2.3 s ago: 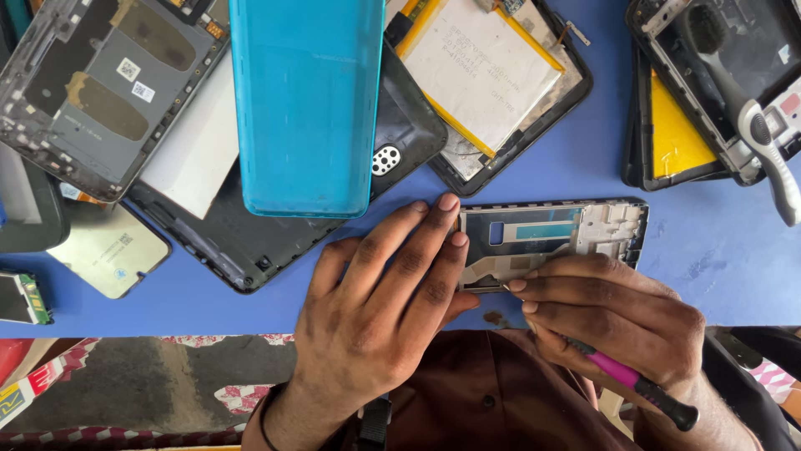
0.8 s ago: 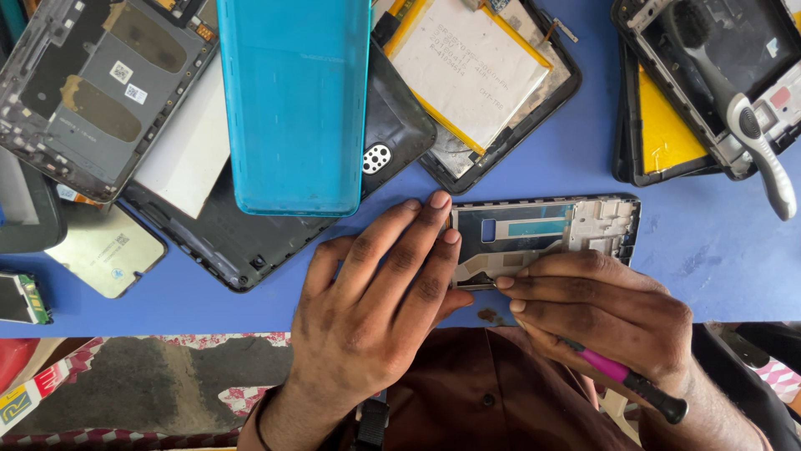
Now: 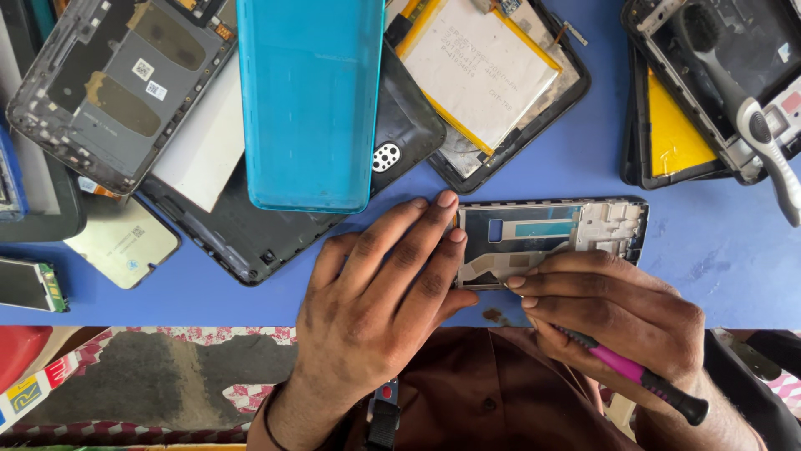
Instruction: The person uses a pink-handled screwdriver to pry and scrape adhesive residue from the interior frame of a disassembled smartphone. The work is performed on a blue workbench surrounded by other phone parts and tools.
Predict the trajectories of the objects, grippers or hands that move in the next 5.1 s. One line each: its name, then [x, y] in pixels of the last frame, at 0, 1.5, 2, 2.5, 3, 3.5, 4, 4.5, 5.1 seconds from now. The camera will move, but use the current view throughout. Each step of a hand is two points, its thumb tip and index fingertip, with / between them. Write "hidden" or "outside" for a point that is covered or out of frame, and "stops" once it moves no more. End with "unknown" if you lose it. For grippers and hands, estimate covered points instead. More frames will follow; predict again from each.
right hand: [519, 305]/[533, 299] [512, 309]/[522, 295] [512, 309]/[518, 300] [520, 311]/[535, 300] [513, 310]/[528, 301] [508, 313]/[520, 294] [510, 315]/[518, 294] [513, 319]/[520, 301] [509, 338]/[519, 309]

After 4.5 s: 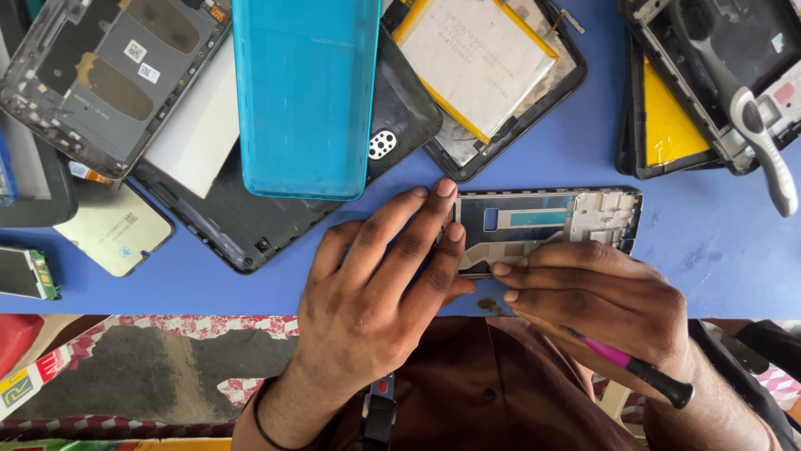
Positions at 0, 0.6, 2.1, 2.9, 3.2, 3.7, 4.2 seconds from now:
pink-handled screwdriver: [593, 343] [597, 345] [627, 420] [639, 401] [634, 416] [624, 431] [658, 446]
smartphone mid-frame with teal strip: [532, 233] [536, 234] [550, 276] stops
left hand: [479, 279]/[450, 236] [483, 287]/[456, 237] outside outside outside unknown
right hand: [509, 309]/[515, 291] [504, 329]/[515, 299] [545, 377]/[545, 354] [562, 347]/[562, 328] [556, 356]/[561, 339] [548, 371]/[554, 349] [578, 392]/[572, 335]

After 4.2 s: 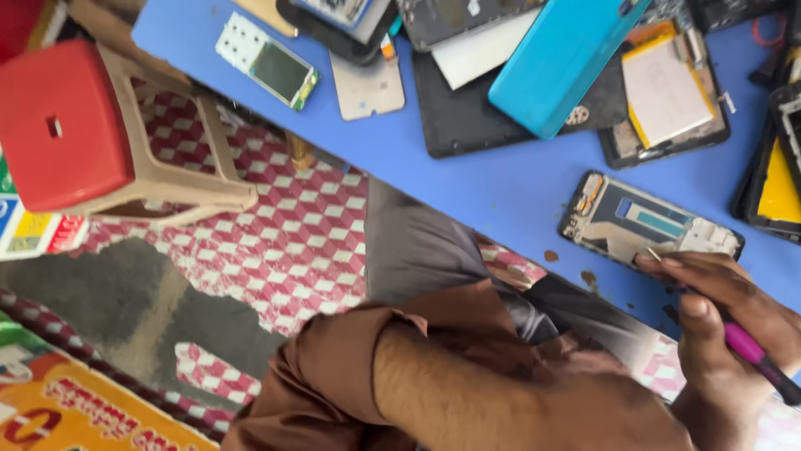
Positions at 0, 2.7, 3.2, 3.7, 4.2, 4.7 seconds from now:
pink-handled screwdriver: [732, 332] hidden hidden hidden hidden [709, 311]
smartphone mid-frame with teal strip: [650, 231] [630, 259] [658, 237] [660, 243] [662, 248] [650, 223]
right hand: [680, 281]/[669, 261] [614, 255]/[618, 229] [620, 272]/[622, 243] unknown

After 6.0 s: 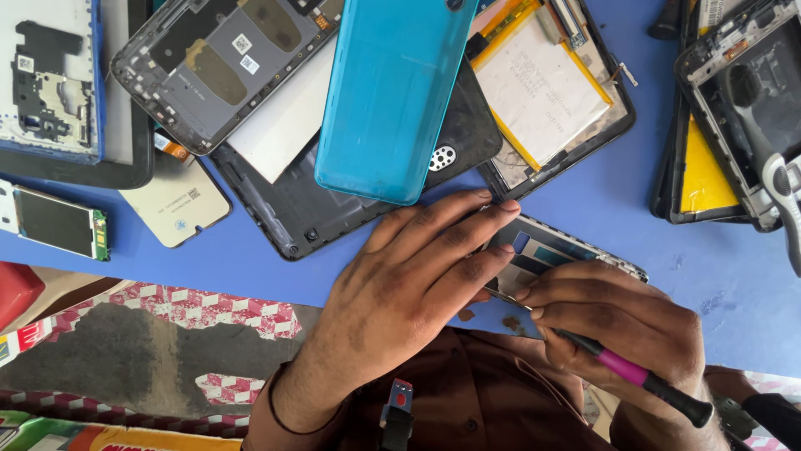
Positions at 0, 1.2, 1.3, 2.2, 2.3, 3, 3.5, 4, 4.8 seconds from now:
pink-handled screwdriver: [606, 356] [593, 358] [587, 358] [595, 354] [593, 355] [610, 350] [597, 358] [601, 352] [587, 352]
right hand: [528, 323]/[541, 311] [522, 338]/[529, 310] [521, 338]/[529, 308] [517, 318]/[527, 300] [516, 318]/[526, 300] [529, 318]/[537, 301] [521, 314]/[530, 299] [523, 315]/[533, 300] [521, 317]/[526, 300]

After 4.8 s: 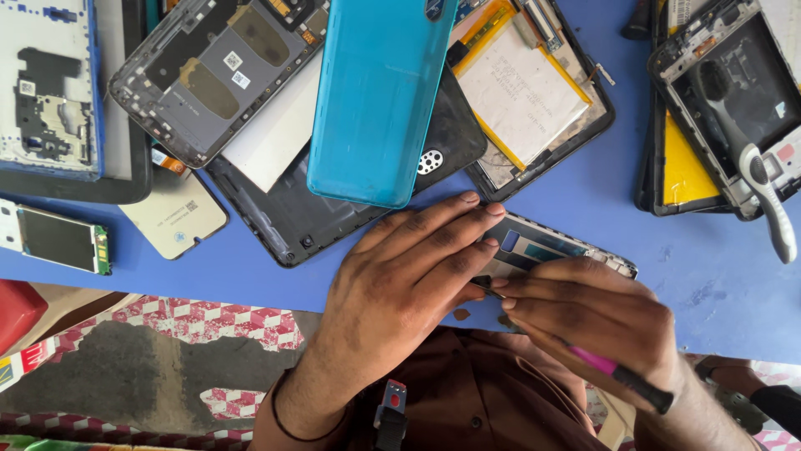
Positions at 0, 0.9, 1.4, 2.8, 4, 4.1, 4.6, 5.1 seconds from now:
pink-handled screwdriver: [577, 351] [581, 353] [595, 350] [584, 358] [594, 351] [590, 351] [582, 354] [582, 355]
right hand: [511, 318]/[514, 301] [511, 320]/[510, 299] [516, 320]/[529, 298] [509, 338]/[526, 316] [521, 319]/[527, 303] [518, 321]/[523, 303] [514, 328]/[513, 302] [514, 335]/[516, 308]

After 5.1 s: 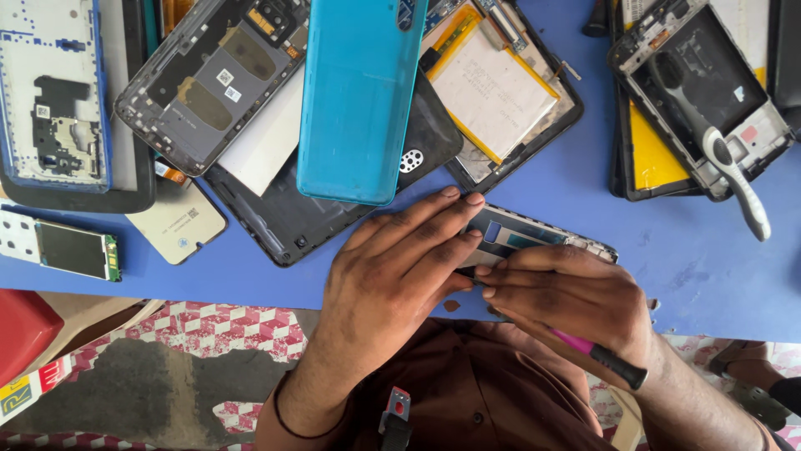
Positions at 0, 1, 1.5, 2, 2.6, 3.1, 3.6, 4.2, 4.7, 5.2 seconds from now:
left hand: [471, 282]/[469, 238] [467, 277]/[468, 239] [468, 272]/[470, 236] [468, 274]/[468, 238] [465, 267]/[466, 233] [464, 274]/[466, 236] [464, 272]/[467, 238] [464, 267]/[468, 235] [465, 263]/[470, 235] [464, 259]/[469, 236]
right hand: [495, 319]/[493, 292] [498, 305]/[499, 282] [498, 311]/[495, 285] [499, 297]/[502, 278] [493, 305]/[492, 284] [496, 293]/[508, 276] [492, 298]/[502, 276] [498, 297]/[504, 276] [497, 296]/[503, 275] [497, 301]/[499, 280]

